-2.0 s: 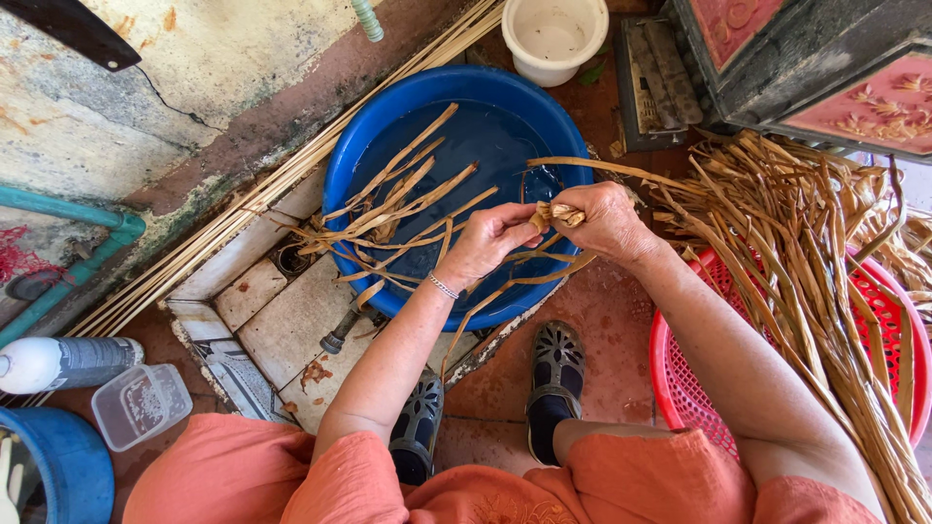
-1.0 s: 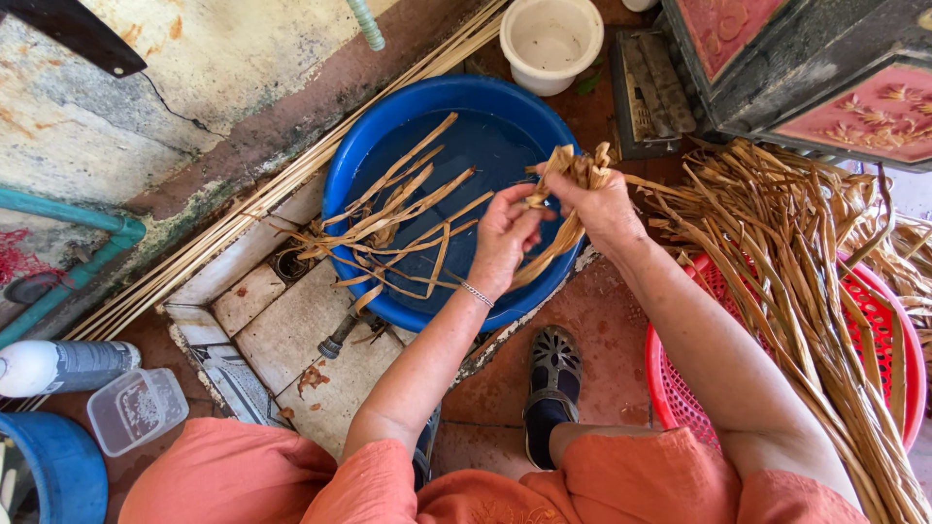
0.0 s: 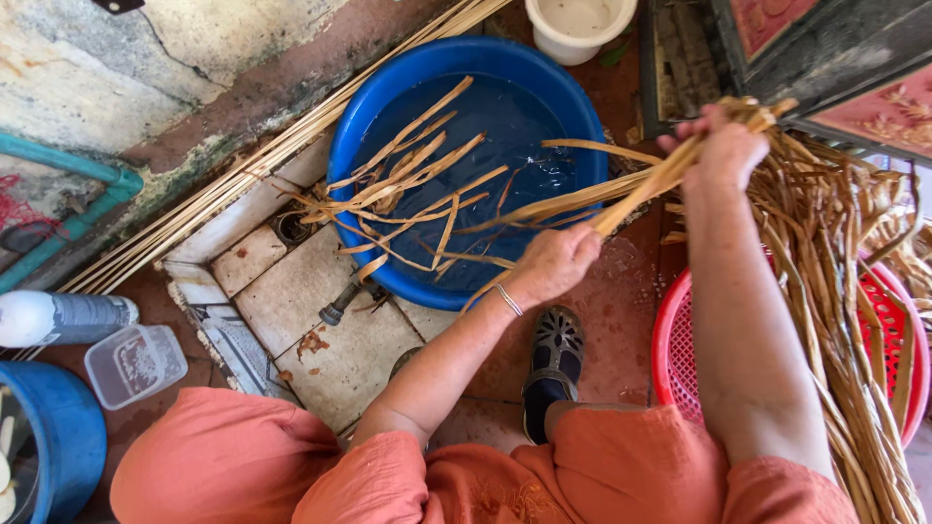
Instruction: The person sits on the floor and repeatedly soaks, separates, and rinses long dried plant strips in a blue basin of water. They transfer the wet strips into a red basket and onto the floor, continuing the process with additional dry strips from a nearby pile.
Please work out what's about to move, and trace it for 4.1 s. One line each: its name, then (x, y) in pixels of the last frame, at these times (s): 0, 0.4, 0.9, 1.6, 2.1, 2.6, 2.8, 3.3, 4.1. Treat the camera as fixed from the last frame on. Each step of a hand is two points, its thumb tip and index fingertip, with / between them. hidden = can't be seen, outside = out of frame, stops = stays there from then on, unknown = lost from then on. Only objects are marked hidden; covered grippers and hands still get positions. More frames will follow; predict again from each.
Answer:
bundle of dried plant strips: (655, 178) (686, 198) (701, 172) (609, 195) (614, 195) (698, 197) (704, 197) (632, 209) (594, 224)
left hand: (594, 235)/(594, 244) (579, 275)/(567, 280) (470, 236)/(463, 228) (576, 205)/(579, 193) (595, 184)/(597, 181) (566, 273)/(557, 282) (534, 272)/(524, 278) (475, 212)/(471, 196) (545, 273)/(553, 232)
right hand: (712, 111)/(702, 117) (835, 136)/(815, 131) (830, 100)/(795, 105) (595, 155)/(590, 153) (608, 144)/(604, 146) (813, 139)/(786, 135) (865, 139)/(836, 137) (657, 152)/(648, 154) (613, 172)/(594, 173)

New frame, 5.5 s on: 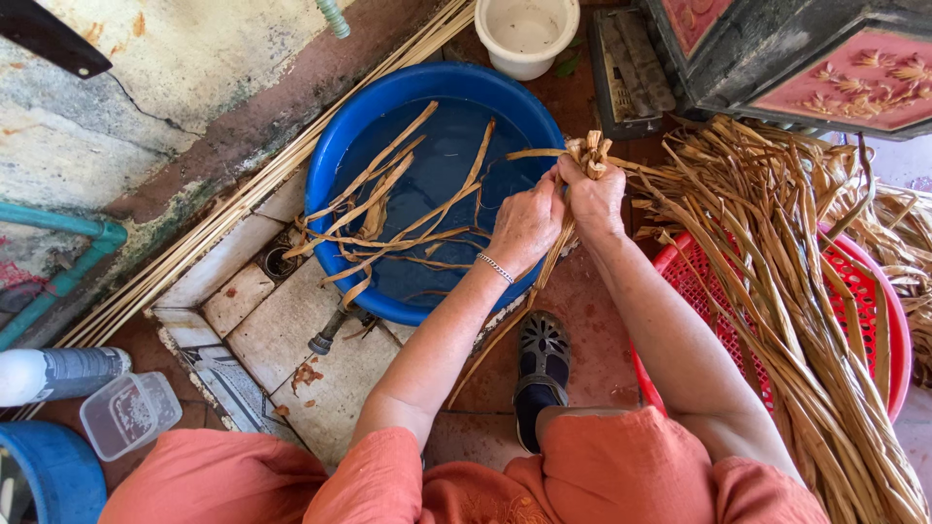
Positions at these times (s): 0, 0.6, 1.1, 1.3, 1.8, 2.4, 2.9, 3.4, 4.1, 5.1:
bundle of dried plant strips: (571, 204) (622, 198) (657, 188) (658, 184) (581, 223) (569, 209) (583, 203) (592, 197) (663, 190) (557, 247)
left hand: (556, 190)/(552, 190) (564, 257)/(555, 261) (542, 293)/(531, 301) (504, 294)/(499, 301) (442, 249)/(442, 238) (537, 203)/(539, 183) (571, 185)/(571, 186) (570, 225)/(567, 241) (454, 276)/(455, 279) (498, 233)/(517, 205)
right hand: (562, 161)/(557, 166) (684, 129)/(675, 137) (772, 121)/(757, 120) (774, 107)/(749, 122) (570, 187)/(582, 180) (559, 168)/(551, 159) (578, 162)/(580, 159) (632, 144)/(630, 138) (776, 117)/(757, 128) (568, 192)/(554, 202)

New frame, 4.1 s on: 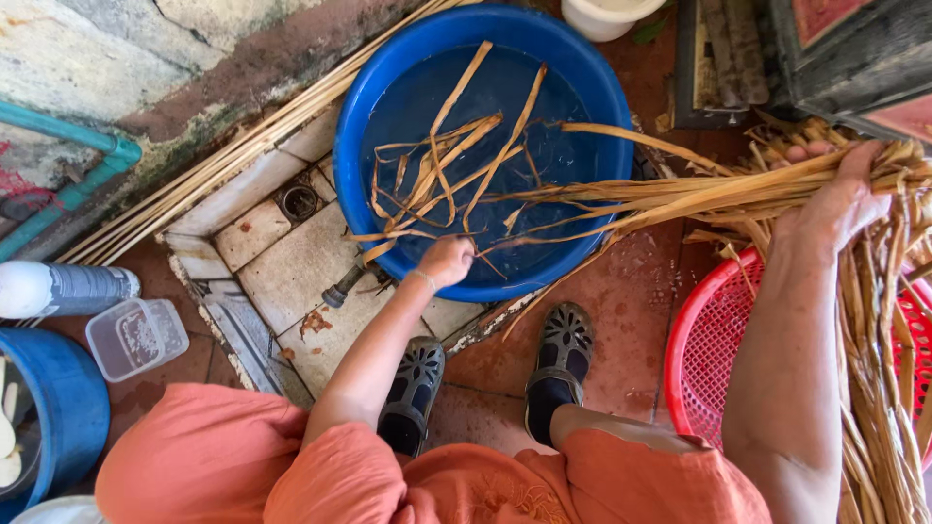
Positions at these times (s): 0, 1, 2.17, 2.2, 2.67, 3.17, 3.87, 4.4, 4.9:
bundle of dried plant strips: (728, 194) (595, 235) (620, 203) (620, 202) (636, 194) (647, 202) (725, 162) (621, 107) (548, 119)
left hand: (479, 247)/(479, 250) (537, 211)/(564, 185) (601, 186)/(598, 192) (600, 188)/(597, 197) (596, 218)/(593, 229) (589, 245)/(588, 265) (491, 257)/(489, 257) (600, 192)/(585, 133) (451, 184)/(439, 161)
right hand: (887, 134)/(859, 142) (620, 178)/(601, 186) (614, 166)/(612, 166) (617, 164)/(615, 164) (664, 134)/(668, 132) (711, 135)/(701, 129) (870, 82)/(866, 75) outside/(674, 10) (656, 41)/(660, 69)

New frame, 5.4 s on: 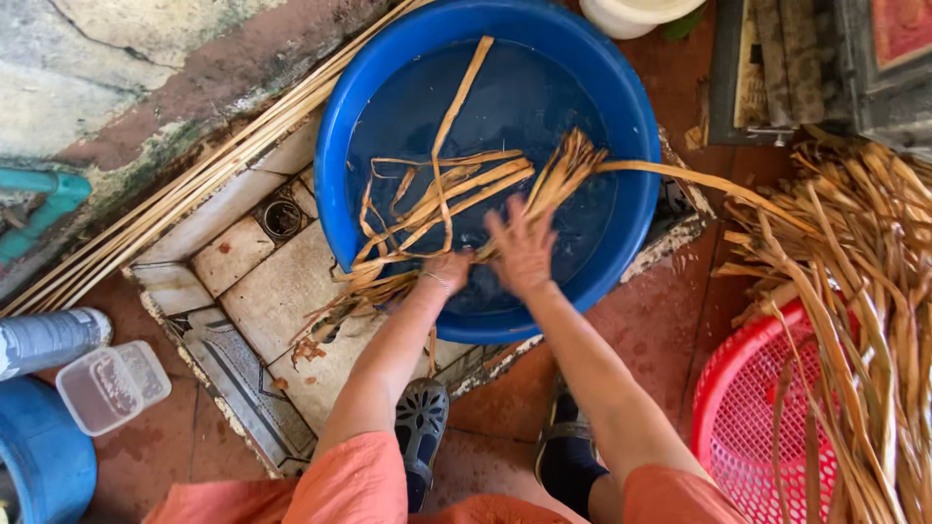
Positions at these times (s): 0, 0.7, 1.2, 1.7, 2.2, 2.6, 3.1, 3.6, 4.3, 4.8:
bundle of dried plant strips: (502, 233) (483, 232) (461, 214) (465, 164) (756, 229) outside (872, 449) (826, 397) hidden hidden
red plastic basket: (823, 422) (823, 422) (823, 422) (823, 422) (823, 422) (823, 422) (823, 422) (823, 422) (823, 422) (877, 505)
large stack of long plant strips: (866, 364) (866, 364) (866, 364) (866, 364) (866, 364) (866, 364) (819, 411) (806, 390) (800, 413) (824, 463)
left hand: (470, 256)/(466, 250) (445, 241)/(435, 248) (441, 226)/(433, 214) (383, 194)/(379, 164) (548, 170)/(543, 140) (744, 318)/(879, 298) (499, 224)/(506, 192) (468, 231)/(471, 201) (446, 231)/(448, 205) (430, 224)/(429, 202)
right hand: (495, 257)/(495, 207) (525, 234)/(533, 178) (496, 255)/(482, 167) (550, 182)/(550, 159) outside outside outside (768, 437)/(865, 420) (639, 415)/(607, 400) (722, 489)/(736, 480)

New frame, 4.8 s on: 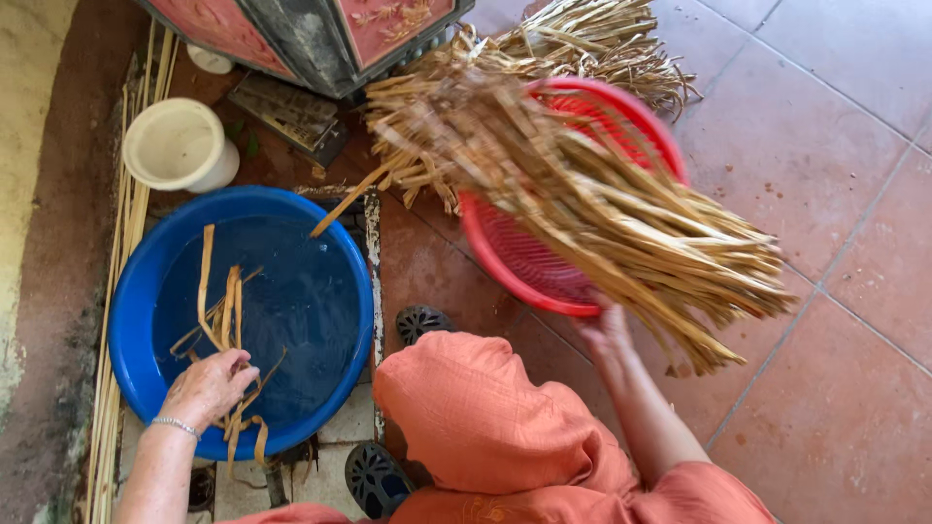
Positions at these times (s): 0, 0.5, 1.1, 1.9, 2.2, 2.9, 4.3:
red plastic basket: (574, 196) (789, 243) hidden hidden hidden hidden hidden
large stack of long plant strips: (590, 204) (825, 262) hidden hidden hidden hidden hidden
long flat plant strip: (202, 298) (202, 298) (202, 298) (202, 298) (202, 298) (202, 298) (276, 308)
small bunch of loose plant strips: (230, 317) (230, 317) (209, 334) (255, 369) (218, 374) (287, 406) (283, 401)
left hand: (254, 371)/(245, 362) (281, 367)/(274, 351) (269, 377)/(263, 376) (309, 374)/(314, 362) (293, 364)/(284, 353) (267, 396)/(246, 391) (281, 331)/(280, 322)
right hand: (588, 280)/(591, 266) (760, 282)/(725, 269) (597, 196)/(587, 202) (317, 314)/(315, 304) (336, 328)/(337, 307) (320, 364)/(324, 361) (279, 288)/(243, 278)

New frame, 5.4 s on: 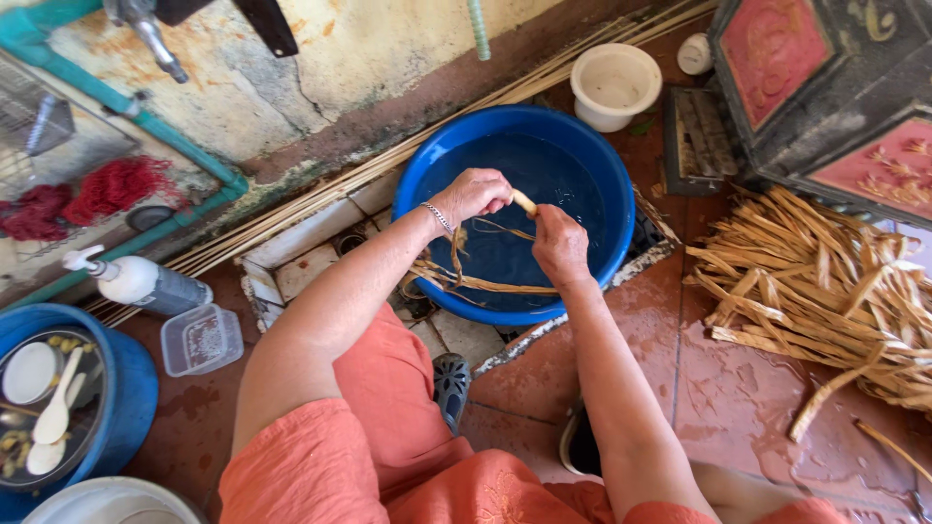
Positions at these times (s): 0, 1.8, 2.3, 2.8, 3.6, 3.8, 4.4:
long flat plant strip: (521, 201) hidden hidden (557, 184) (570, 253) (572, 253) (588, 239)

